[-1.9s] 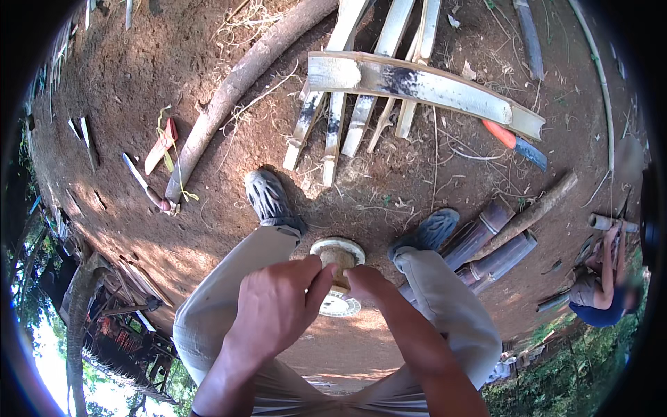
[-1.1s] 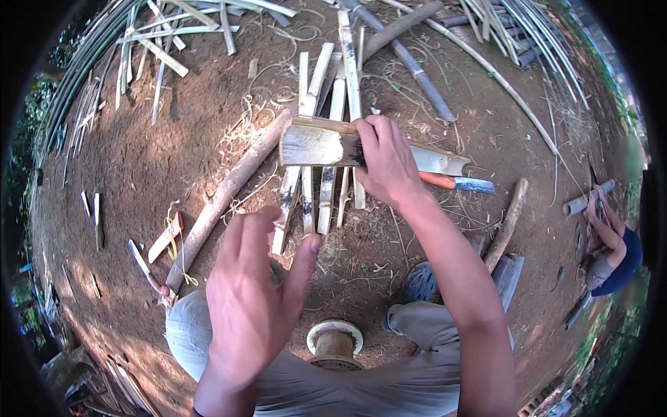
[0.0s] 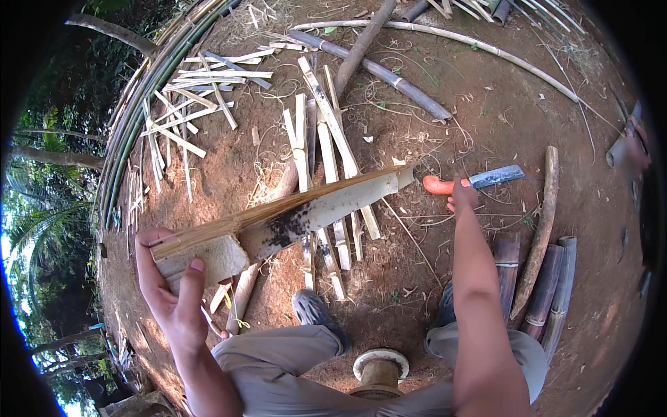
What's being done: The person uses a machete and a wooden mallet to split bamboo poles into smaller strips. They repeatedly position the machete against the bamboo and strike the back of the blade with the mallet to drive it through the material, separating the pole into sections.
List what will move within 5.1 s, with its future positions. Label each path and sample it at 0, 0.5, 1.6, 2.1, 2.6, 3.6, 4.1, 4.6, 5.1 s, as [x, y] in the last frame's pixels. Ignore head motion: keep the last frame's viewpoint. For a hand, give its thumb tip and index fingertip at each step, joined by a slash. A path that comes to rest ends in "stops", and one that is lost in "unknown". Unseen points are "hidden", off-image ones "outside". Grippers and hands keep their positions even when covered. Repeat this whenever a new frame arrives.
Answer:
machete with orange handle: [477, 181] [498, 192] [292, 141] [290, 106] [299, 100] [316, 71] [269, 87] [193, 111] [167, 92]
wide split bamboo section: [287, 221] [200, 178] [266, 149] [273, 136] [286, 128] [79, 265] [79, 265] [358, 113] [335, 108]
left hand: [190, 252]/[172, 236] [215, 172]/[193, 151] [321, 80]/[287, 44] [318, 69]/[284, 37] [327, 61]/[294, 34] [401, 300]/[353, 281] [296, 247]/[327, 247] [219, 210]/[255, 235] [204, 214]/[210, 221]
right hand: [456, 174]/[454, 190] [488, 189]/[487, 194] [323, 334]/[363, 267] [321, 331]/[378, 252] [326, 332]/[380, 254] [314, 321]/[392, 220] [403, 316]/[437, 172] [383, 115]/[394, 84] [373, 123]/[384, 80]

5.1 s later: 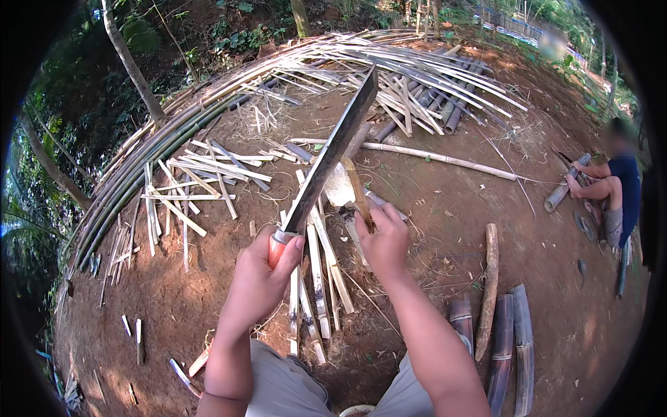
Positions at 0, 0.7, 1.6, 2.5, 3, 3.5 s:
machete with orange handle: [313, 188] [229, 194] [335, 173] [331, 171] [328, 190] [331, 197]
wooden log mallet: [490, 290] [491, 291] [603, 161] [560, 25] [459, 140] hidden
wide split bamboo section: [350, 206] [322, 225] [353, 217] [324, 221] stops
left hand: [299, 238]/[289, 248] [229, 247]/[231, 270] [330, 219]/[308, 239] [324, 221]/[301, 237] [319, 234]/[295, 244] [326, 249]/[305, 254]
right hand: [359, 216]/[365, 195] [478, 332]/[495, 330] [561, 250]/[587, 221] [561, 241]/[604, 175] [509, 272]/[516, 213] [575, 179]/[607, 134]

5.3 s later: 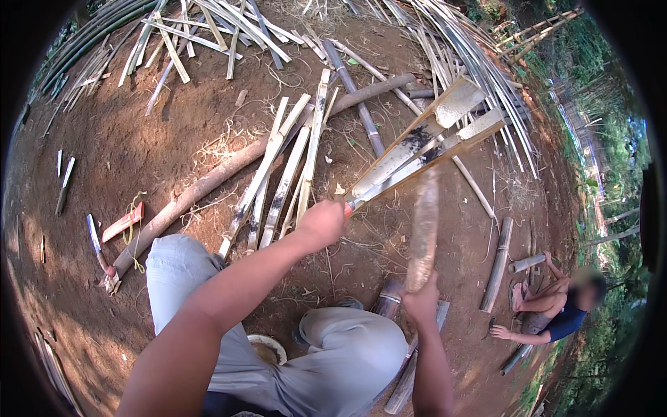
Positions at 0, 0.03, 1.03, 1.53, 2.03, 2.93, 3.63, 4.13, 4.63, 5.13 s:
machete with orange handle: [357, 202] [360, 202] [350, 203] [337, 219] [332, 221] [268, 108] [284, 119] [251, 104] [249, 98] [267, 108]
wooden log mallet: [423, 240] [416, 239] [425, 205] [379, 240] [373, 241] stops
wide split bamboo section: [419, 144] [421, 145] [415, 131] [419, 154] [258, 202] [258, 202] [258, 202] [258, 202] [259, 218] [266, 204]
narrow bamboo strip: hidden hidden hidden [444, 199] [439, 245] [389, 216] [398, 179] [342, 156] [360, 172] [360, 172]
left hand: [345, 224]/[338, 209] [347, 225]/[340, 211] [341, 225]/[333, 218] [325, 232]/[319, 231] [320, 240]/[315, 244] [271, 136]/[260, 145] [277, 135]/[273, 149] [246, 123]/[246, 136] [251, 114]/[246, 129] [271, 131]/[263, 142]
right hand: [408, 286]/[437, 269] [398, 290]/[423, 271] [409, 271]/[433, 247] [382, 292]/[402, 270] [420, 247]/[426, 251] [409, 237]/[413, 234] [409, 220]/[415, 206] [334, 157]/[338, 147] [300, 191]/[311, 199] [310, 179]/[315, 181]

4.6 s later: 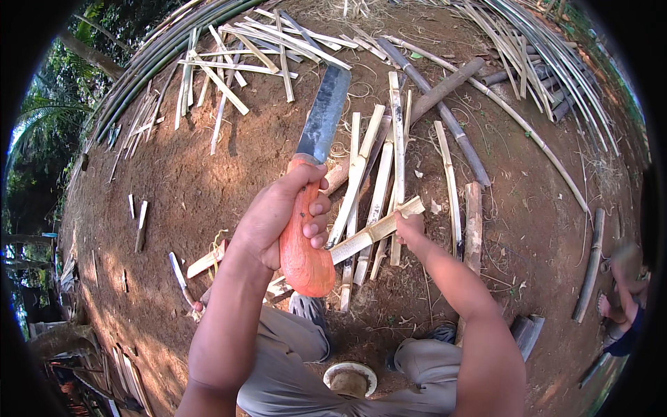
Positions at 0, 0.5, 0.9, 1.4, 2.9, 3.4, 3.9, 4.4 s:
machete with orange handle: [315, 146] [340, 156] [485, 158] [606, 221] [591, 231] [594, 245] [595, 238] [599, 230]
wide split bamboo section: [352, 245] [359, 234] [513, 179] [619, 282] [594, 254] [568, 264] [557, 264] [558, 269]
left hand: [321, 167]/[320, 184] [351, 187]/[344, 199] [475, 250]/[450, 250] [546, 319]/[524, 303] [539, 309]/[517, 290] [541, 315]/[515, 302] [537, 313]/[510, 300] [541, 315]/[513, 293]
right hand: [394, 213]/[406, 219] [403, 202]/[408, 202] [516, 156]/[522, 155] [591, 195]/[595, 183] [577, 189]/[583, 179] [575, 189]/[583, 174] stops

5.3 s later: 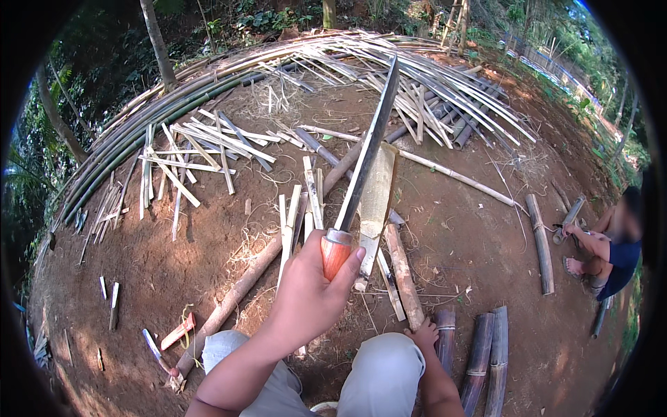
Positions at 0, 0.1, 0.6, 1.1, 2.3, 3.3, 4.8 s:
machete with orange handle: [360, 179] [381, 178] [379, 183] [373, 185] [374, 183] [404, 199] [375, 241]
wooden log mallet: [404, 279] [417, 282] [415, 294] [415, 294] [406, 279] [485, 137] [462, 197]
wide split bamboo section: [376, 206] [393, 205] [384, 212] [382, 212] [386, 214] [398, 211] [397, 213]
left hand: [358, 256]/[340, 255] [379, 260]/[359, 257] [372, 264]/[354, 265] [363, 264]/[347, 262] [354, 267]/[334, 269] [395, 276]/[367, 270] [364, 298]/[338, 289]
right hand: [407, 332]/[431, 319] [417, 298]/[437, 284] [399, 178]/[407, 168] [396, 176]/[404, 170] [407, 332]/[428, 315] [546, 258]/[556, 226] [491, 290]/[501, 260]

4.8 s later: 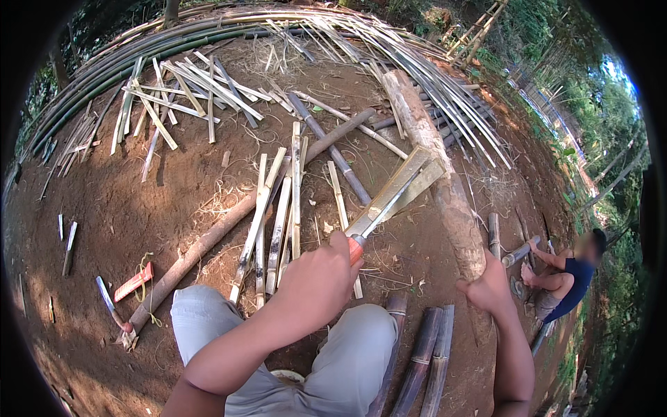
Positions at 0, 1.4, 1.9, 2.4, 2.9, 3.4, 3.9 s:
machete with orange handle: [379, 216] [359, 233] [339, 246] [329, 250] [327, 254] [319, 252] [318, 265]
wooden log mallet: [450, 198] [536, 193] [449, 197] [386, 253] [427, 224] [426, 211] [358, 270]
wide split bamboo section: [391, 196] [390, 196] [381, 189] [363, 172] [366, 180] [342, 161] [272, 175]
narrow bamboo strip: hidden hidden hidden hidden hidden [357, 166] [415, 221]
left hand: [360, 267]/[335, 254] [340, 266]/[323, 260] [328, 272]/[314, 267] [318, 272]/[309, 269] [313, 278]/[303, 275] [309, 279]/[299, 274] [310, 287]/[302, 286]
right hand: [461, 283]/[472, 259] [456, 278]/[475, 262] [432, 280]/[446, 266] [392, 301]/[404, 291] [405, 290]/[423, 273] [412, 279]/[427, 266] [370, 314]/[382, 297]

